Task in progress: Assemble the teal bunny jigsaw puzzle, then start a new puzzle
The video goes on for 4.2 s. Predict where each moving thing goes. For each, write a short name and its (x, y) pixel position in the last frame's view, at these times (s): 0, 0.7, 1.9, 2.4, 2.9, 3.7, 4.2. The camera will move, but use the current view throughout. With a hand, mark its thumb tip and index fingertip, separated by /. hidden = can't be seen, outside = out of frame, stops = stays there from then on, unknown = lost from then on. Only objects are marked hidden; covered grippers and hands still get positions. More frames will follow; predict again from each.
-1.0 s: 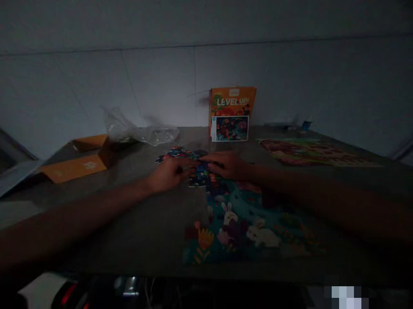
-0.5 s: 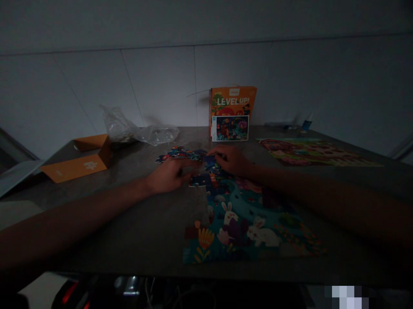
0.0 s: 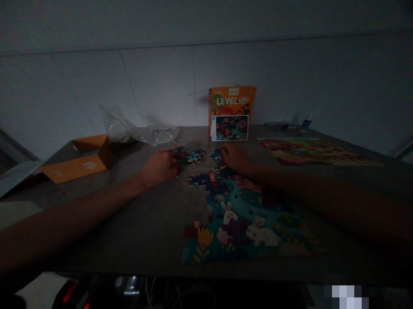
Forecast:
orange puzzle piece: hidden hidden hidden hidden (185, 160) (198, 170) (201, 173)
left hand: (179, 165)/(183, 160) (184, 166)/(177, 166) (187, 169)/(180, 170) (188, 172)/(178, 169) (186, 166)/(188, 160) (191, 172)/(195, 177) (191, 177)/(197, 180)
right hand: (223, 151)/(218, 151) (223, 157)/(218, 158) (219, 157)/(213, 159) (217, 158)/(210, 160) (217, 158)/(210, 161) (215, 159)/(210, 163) (215, 161)/(210, 166)

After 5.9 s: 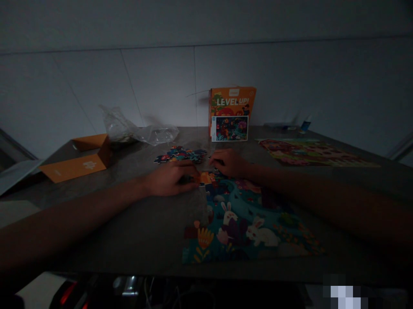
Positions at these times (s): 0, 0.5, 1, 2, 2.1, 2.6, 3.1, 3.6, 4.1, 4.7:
left hand: (197, 185)/(199, 182) (197, 185)/(201, 182) (197, 184)/(201, 182) (198, 185)/(201, 182) (198, 185)/(202, 181) (198, 187)/(204, 180) (198, 186)/(203, 183) (198, 187)/(205, 173) (199, 187)/(206, 173) (193, 174)/(201, 169)

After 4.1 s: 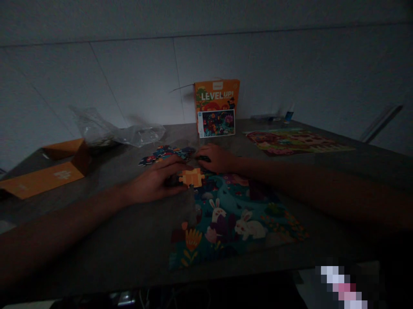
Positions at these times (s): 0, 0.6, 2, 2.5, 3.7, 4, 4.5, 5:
left hand: (186, 187)/(193, 171) (180, 173)/(188, 168) (179, 176)/(186, 173) (179, 177)/(186, 173) (174, 172)/(169, 172) (175, 171)/(164, 173) (178, 173)/(167, 176) (180, 174)/(169, 175)

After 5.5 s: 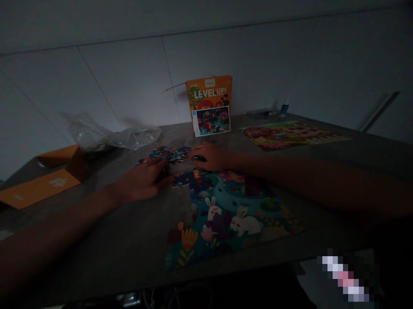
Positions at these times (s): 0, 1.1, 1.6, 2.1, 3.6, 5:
left hand: (173, 178)/(166, 178) (168, 181)/(167, 181) (171, 182)/(158, 192) (170, 196)/(162, 190) (158, 214)/(159, 197) (175, 197)/(173, 187)

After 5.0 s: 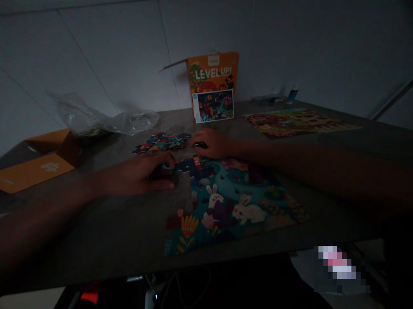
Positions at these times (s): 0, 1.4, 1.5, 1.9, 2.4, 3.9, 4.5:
orange puzzle piece: hidden (175, 160) (175, 161) (176, 162) (179, 161) (187, 158) (190, 162)
left hand: (174, 184)/(172, 174) (181, 162)/(181, 156) (181, 162)/(180, 156) (179, 160)/(180, 154) (173, 171)/(186, 150) (184, 165)/(178, 161) (180, 169)/(184, 167)
right hand: (197, 149)/(190, 150) (186, 159)/(190, 163) (188, 160)/(190, 163) (191, 161)/(182, 162) (193, 155)/(184, 159) (189, 149)/(195, 155) (189, 153)/(195, 157)

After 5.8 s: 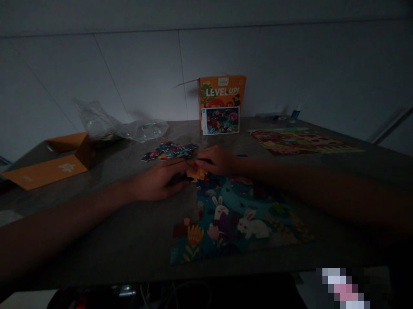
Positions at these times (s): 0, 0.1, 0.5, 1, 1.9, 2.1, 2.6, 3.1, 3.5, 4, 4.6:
left hand: (187, 182)/(195, 176) (188, 182)/(194, 176) (187, 182)/(196, 172) (188, 182)/(195, 178) (188, 182)/(195, 182) (188, 184)/(194, 183) (192, 181)/(190, 178) (192, 181)/(186, 173) (191, 181)/(183, 171) (191, 181)/(185, 175) (191, 180)/(188, 172)
right hand: (196, 164)/(202, 168) (196, 163)/(202, 168) (196, 166)/(202, 169) (196, 166)/(202, 170) (198, 166)/(200, 170) (199, 167)/(201, 169) (198, 175)/(201, 171) (196, 171)/(200, 170) (196, 170)/(198, 170) (196, 172)/(200, 170) (197, 168)/(201, 170)

